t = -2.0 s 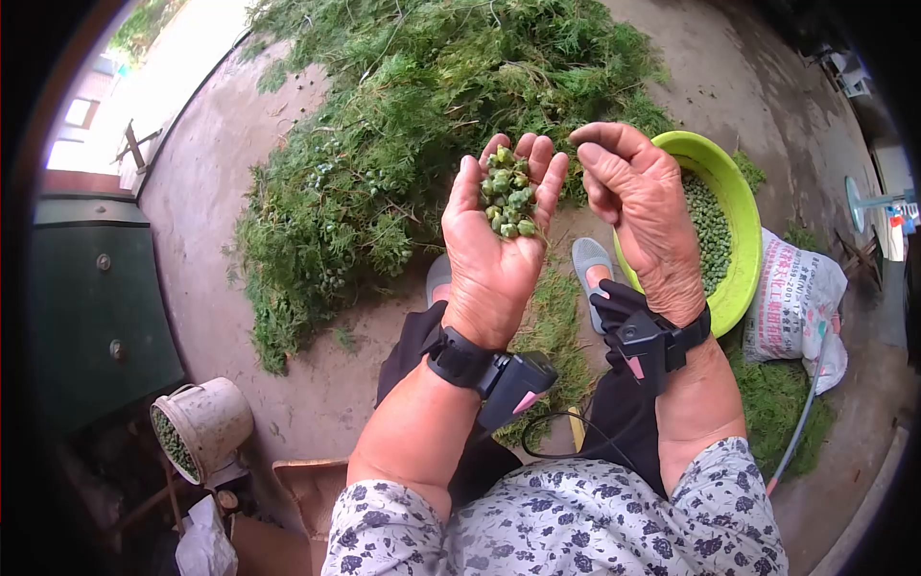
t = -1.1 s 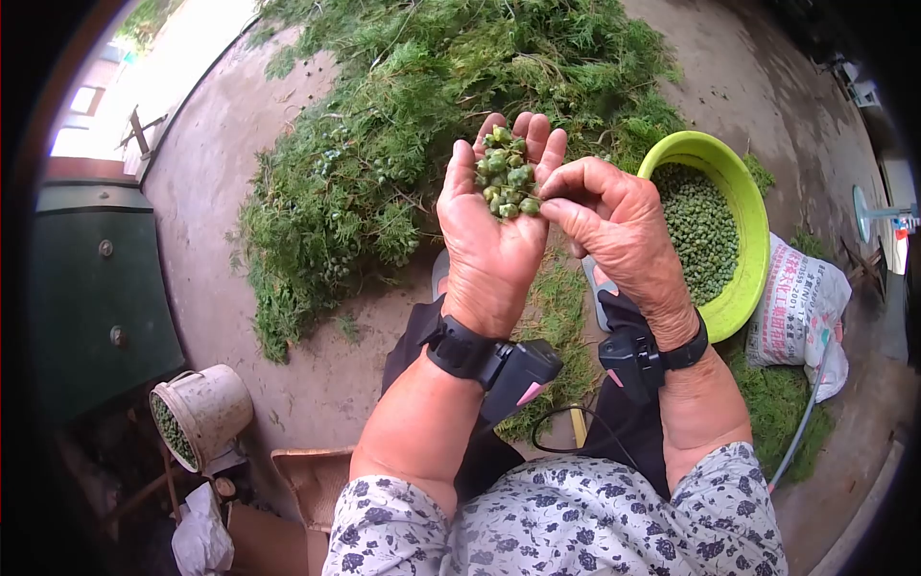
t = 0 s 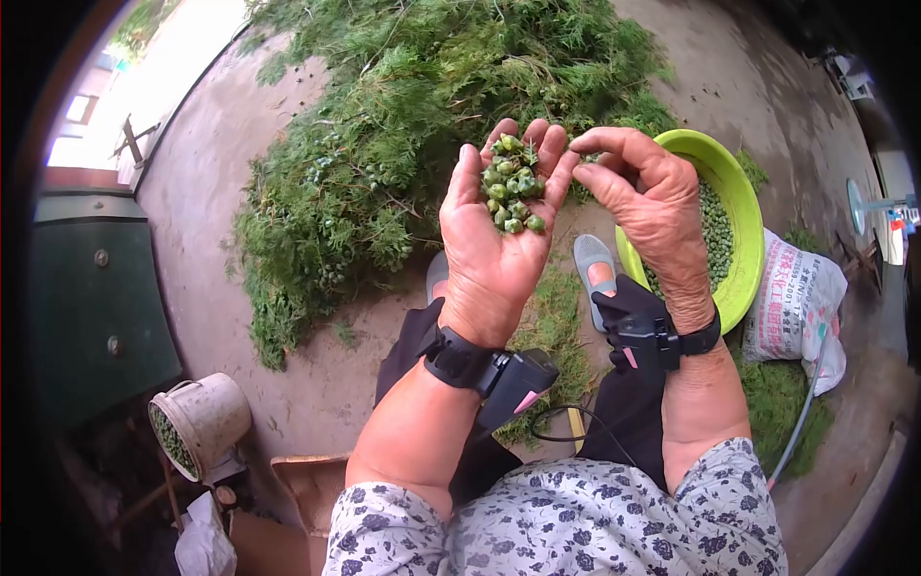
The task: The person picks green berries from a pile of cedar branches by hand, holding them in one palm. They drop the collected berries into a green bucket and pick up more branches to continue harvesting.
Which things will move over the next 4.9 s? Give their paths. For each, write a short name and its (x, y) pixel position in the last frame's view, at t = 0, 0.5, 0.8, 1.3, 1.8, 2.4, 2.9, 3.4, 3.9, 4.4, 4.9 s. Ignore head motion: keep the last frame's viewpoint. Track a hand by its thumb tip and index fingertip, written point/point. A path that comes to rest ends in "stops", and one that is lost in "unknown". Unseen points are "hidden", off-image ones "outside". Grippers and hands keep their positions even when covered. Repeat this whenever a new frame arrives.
handful of green cedar berries: (512, 184) (529, 193) (547, 205) (550, 208) (525, 195) (501, 182) (499, 185) (503, 183) (515, 179) (509, 180) (526, 194)
left hand: (464, 147)/(508, 126) (487, 149)/(534, 131) (507, 157)/(550, 149) (518, 156)/(561, 151) (483, 151)/(533, 133) (449, 144)/(496, 120) (456, 148)/(499, 123) (461, 145)/(499, 128) (479, 146)/(514, 132) (468, 147)/(505, 125) (491, 147)/(533, 132)
right hand: (587, 172)/(578, 149) (601, 195)/(588, 191) (571, 175)/(567, 149) (595, 153)/(584, 135) (611, 143)/(602, 139) (560, 190)/(554, 181) (531, 210)/(531, 193) (532, 211)/(526, 185) (526, 218)/(526, 190) (602, 157)/(575, 152) (549, 174)/(546, 158)

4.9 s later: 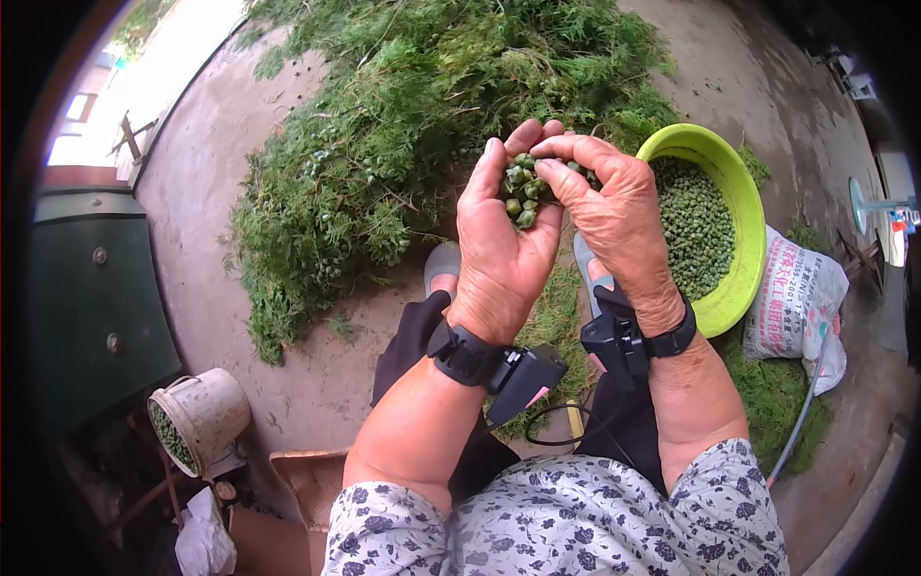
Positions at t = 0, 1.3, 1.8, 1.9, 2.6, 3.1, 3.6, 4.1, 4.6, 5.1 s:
handful of green cedar berries: (524, 187) (553, 189) (566, 186) (564, 187) (569, 197) (559, 193) (548, 188) (546, 186) (562, 197) (561, 192)
left hand: (487, 139)/(531, 123) (517, 141)/(563, 132) (526, 138)/(574, 124) (525, 140)/(575, 123) (534, 147)/(580, 137) (520, 139)/(572, 129) (515, 138)/(564, 123) (512, 137)/(563, 121) (528, 141)/(582, 131) (523, 137)/(579, 122)
right hand: (547, 167)/(544, 150) (805, 203)/(778, 207) (619, 181)/(613, 159) (612, 190)/(607, 167) (604, 163)/(599, 150) (592, 181)/(587, 165) (585, 183)/(586, 169) (606, 180)/(597, 166) (595, 175)/(588, 155) (587, 180)/(587, 166)

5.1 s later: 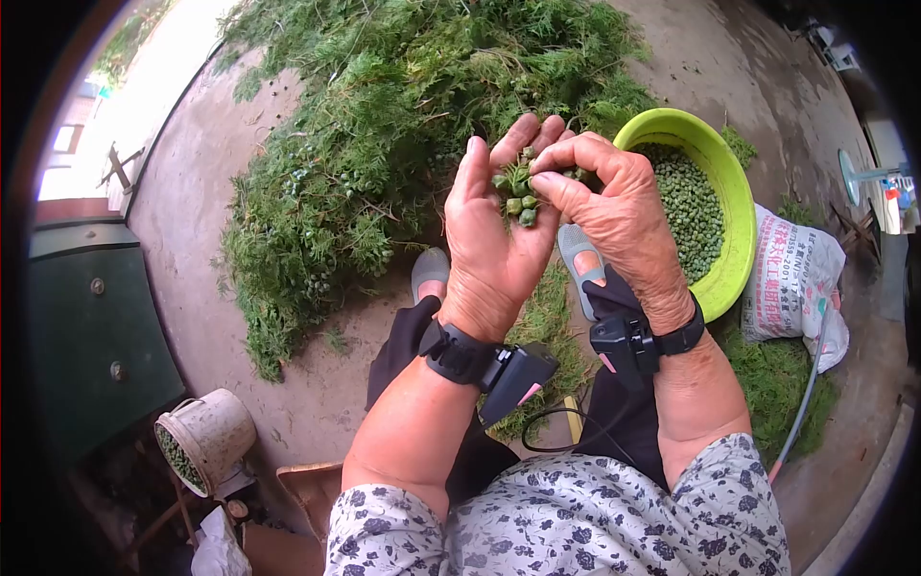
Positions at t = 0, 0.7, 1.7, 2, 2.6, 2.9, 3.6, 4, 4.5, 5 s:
handful of green cedar berries: (518, 192) (523, 202) (507, 172) (504, 165) (506, 164) (504, 158) (507, 163) (515, 180) (523, 186) (517, 178)
left hand: (473, 141)/(531, 118) (479, 142)/(546, 123) (451, 137)/(513, 107) (451, 134)/(511, 103) (454, 137)/(516, 108) (446, 136)/(506, 106) (455, 136)/(515, 106) (471, 142)/(531, 117) (483, 141)/(542, 122) (470, 142)/(532, 120)
right hand: (539, 177)/(539, 162) (534, 187)/(531, 163) (544, 188)/(541, 166) (522, 208)/(525, 182) (517, 200)/(526, 178) (575, 152)/(571, 145) (589, 135)/(578, 123) (554, 160)/(554, 141) (548, 163)/(542, 144) (715, 135)/(720, 121)

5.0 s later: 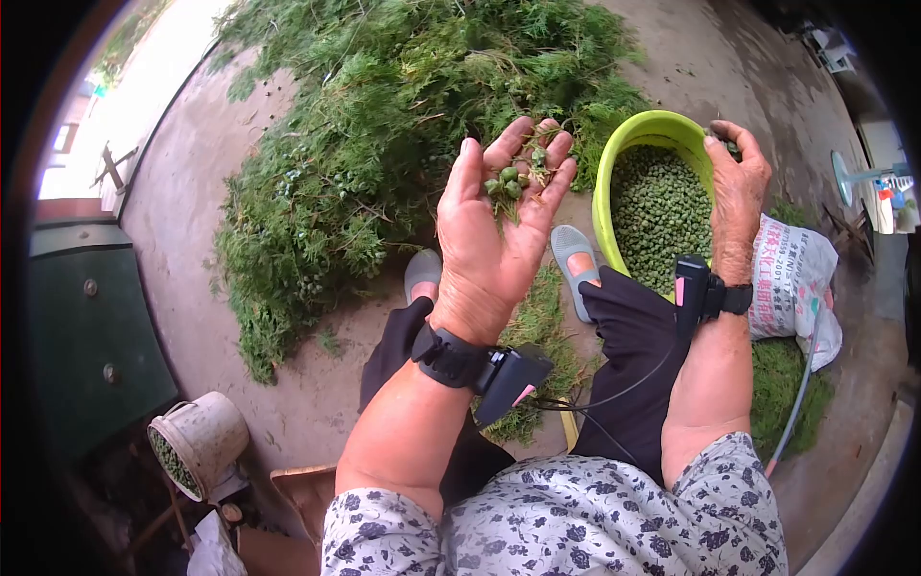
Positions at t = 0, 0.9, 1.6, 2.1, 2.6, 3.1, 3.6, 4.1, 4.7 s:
handful of green cedar berries: (514, 179) (529, 186) hidden hidden (533, 207) (525, 186) (521, 177) (522, 176) (576, 182)
left hand: (467, 142)/(529, 121) (489, 147)/(546, 135) (549, 161)/(561, 166) (544, 165)/(548, 177) (534, 174)/(538, 162) (471, 146)/(530, 132) (463, 145)/(521, 127) (459, 147)/(520, 130) (454, 145)/(519, 130)
right hand: (710, 137)/(714, 124) (569, 169)/(555, 147) (573, 162)/(556, 152) (566, 174)/(564, 161) (613, 136)/(602, 134) (553, 202)/(551, 185) (566, 175)/(556, 161) (543, 178)/(543, 172) (592, 139)/(572, 149)

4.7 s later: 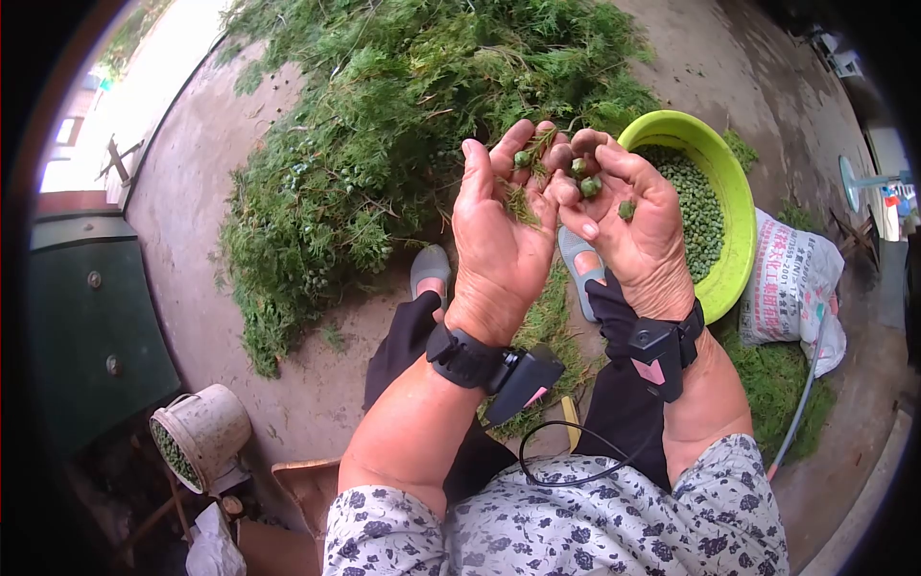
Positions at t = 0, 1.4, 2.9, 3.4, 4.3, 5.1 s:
cedar branch with blue-green berries: hidden hidden (336, 187) (328, 203) (438, 484) (495, 526)
left hand: (464, 141)/(530, 127) (628, 332)/(629, 300) (410, 310)/(406, 286) (384, 288)/(393, 269) (419, 543)/(400, 509) outside/(491, 565)
right hand: (604, 139)/(584, 147) (770, 193)/(762, 199) (381, 206)/(384, 209) (398, 235)/(394, 229) (579, 473)/(562, 459) (591, 500)/(587, 499)

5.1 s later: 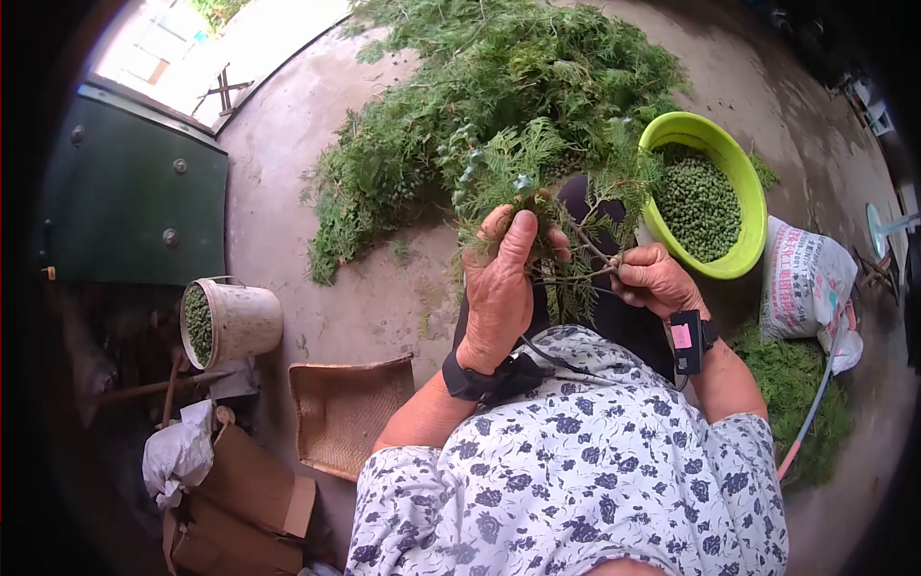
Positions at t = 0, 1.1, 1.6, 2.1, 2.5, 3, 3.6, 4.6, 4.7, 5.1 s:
cedar branch with blue-green berries: (544, 209) (542, 218) (551, 232) (548, 229) (559, 218) (560, 226) (575, 230) (565, 238) stops
left hand: (523, 218)/(542, 199) (560, 248)/(561, 246) (538, 290)/(536, 265) (544, 265)/(497, 186) (610, 188)/(609, 183) (628, 201)/(632, 186) (631, 213)/(631, 190) (607, 209)/(613, 202) stops
right hand: (619, 269)/(616, 278) (628, 203)/(614, 187) (647, 181)/(646, 178) (623, 184)/(622, 187) (625, 193)/(617, 190) (631, 229)/(639, 223) (661, 200)/(653, 200) (684, 181)/(668, 176) (679, 182)/(661, 177) (637, 205)/(627, 202)

